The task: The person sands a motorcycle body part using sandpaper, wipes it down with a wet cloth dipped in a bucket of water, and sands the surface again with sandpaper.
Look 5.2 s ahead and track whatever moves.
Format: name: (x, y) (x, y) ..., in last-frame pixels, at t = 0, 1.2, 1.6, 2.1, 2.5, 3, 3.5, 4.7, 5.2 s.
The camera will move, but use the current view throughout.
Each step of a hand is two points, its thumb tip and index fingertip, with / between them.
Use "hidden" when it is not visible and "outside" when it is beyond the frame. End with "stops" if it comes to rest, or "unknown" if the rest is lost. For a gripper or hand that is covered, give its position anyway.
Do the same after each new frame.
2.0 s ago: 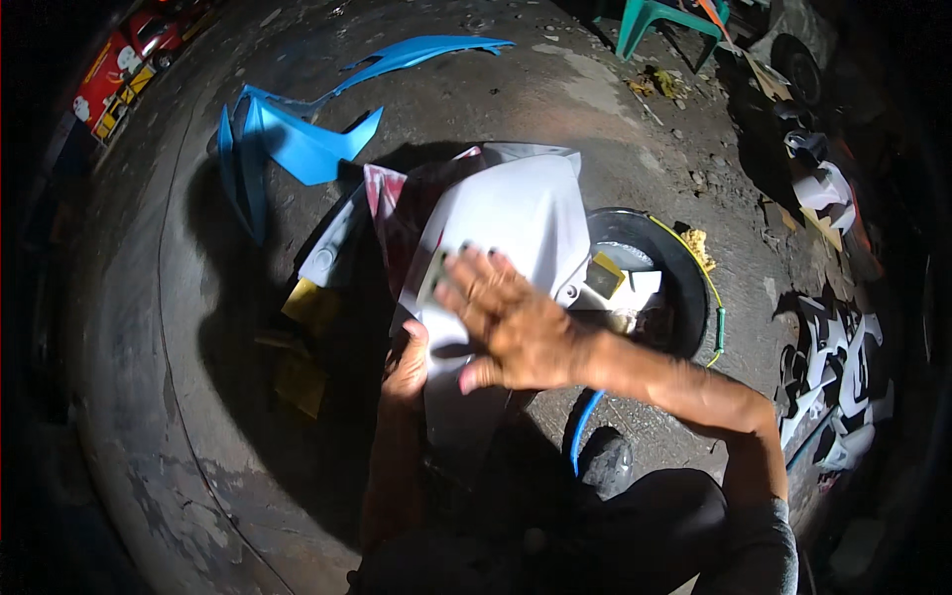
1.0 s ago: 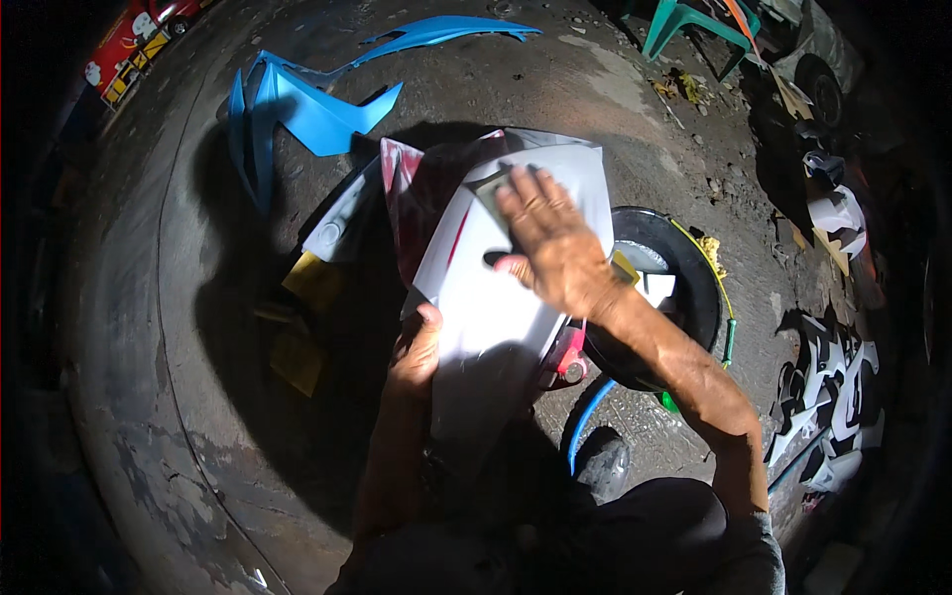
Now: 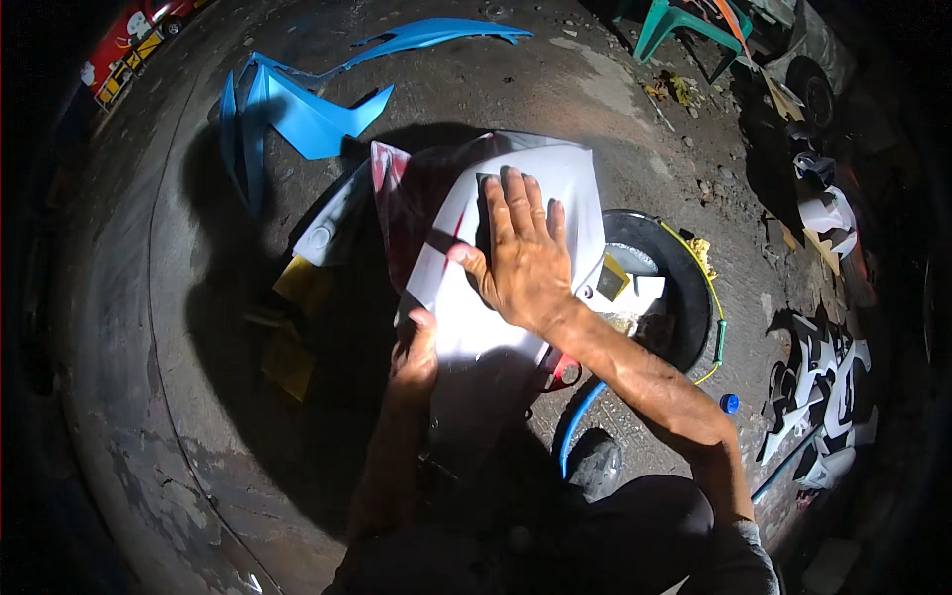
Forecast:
white motorcycle fairing panel: (491, 292) (514, 277) (545, 275) (550, 271) (578, 273) (553, 275) (565, 279) (561, 275) (566, 285)
yellow-backed sandpaper sheet: (491, 208) hidden hidden hidden hidden (609, 229) (623, 251) (637, 267) (625, 283)
left hand: (432, 310)/(438, 304) (508, 374)/(504, 368) (531, 395)/(527, 367) (525, 405)/(519, 364) (529, 421)/(532, 371) (496, 390)/(486, 380) (506, 393)/(490, 401) (481, 387)/(473, 378) (492, 393)/(485, 366)
right hand: (456, 254)/(504, 181) (532, 257)/(579, 184) (604, 213)/(634, 159) (629, 196)/(655, 157) (684, 162)/(687, 148) (594, 256)/(629, 194) (615, 265)/(663, 238) (634, 301)/(652, 281) (644, 313)/(653, 301)

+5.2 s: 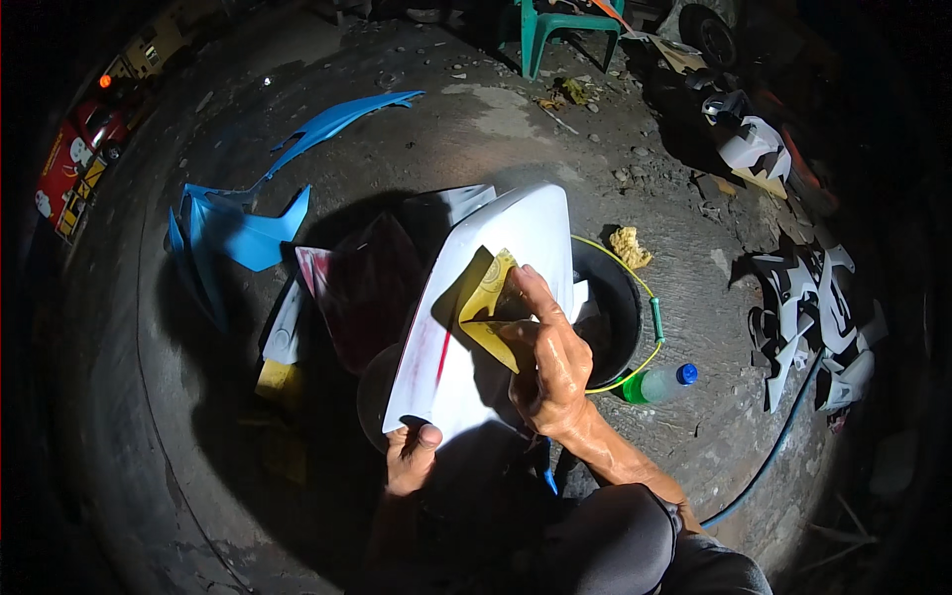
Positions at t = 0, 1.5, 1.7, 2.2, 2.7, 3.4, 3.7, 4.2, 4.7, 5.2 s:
white motorcycle fairing panel: (469, 324) (456, 325) (456, 326) (461, 335) (452, 330) (442, 360) (443, 358) (445, 361) (444, 366) (417, 379)
yellow-backed sandpaper sheet: (491, 309) (475, 327) (476, 328) (481, 322) (453, 370) (626, 260) (582, 310) hidden hidden hidden
left hand: (425, 435)/(424, 414) (418, 420)/(416, 428) (417, 421)/(418, 429) (426, 420)/(426, 426) (403, 408)/(411, 386) (381, 399)/(401, 391) (360, 403)/(392, 379) (354, 396)/(389, 373) (384, 402)/(409, 402) (324, 404)/(336, 416)
right hand: (523, 329)/(520, 317) (501, 381)/(492, 364) (492, 382)/(486, 365) (474, 394)/(472, 366) (451, 409)/(423, 375) (641, 256)/(634, 264) (586, 322)/(573, 305) (560, 332)/(554, 326) (572, 331)/(569, 330) (568, 320)/(568, 322)

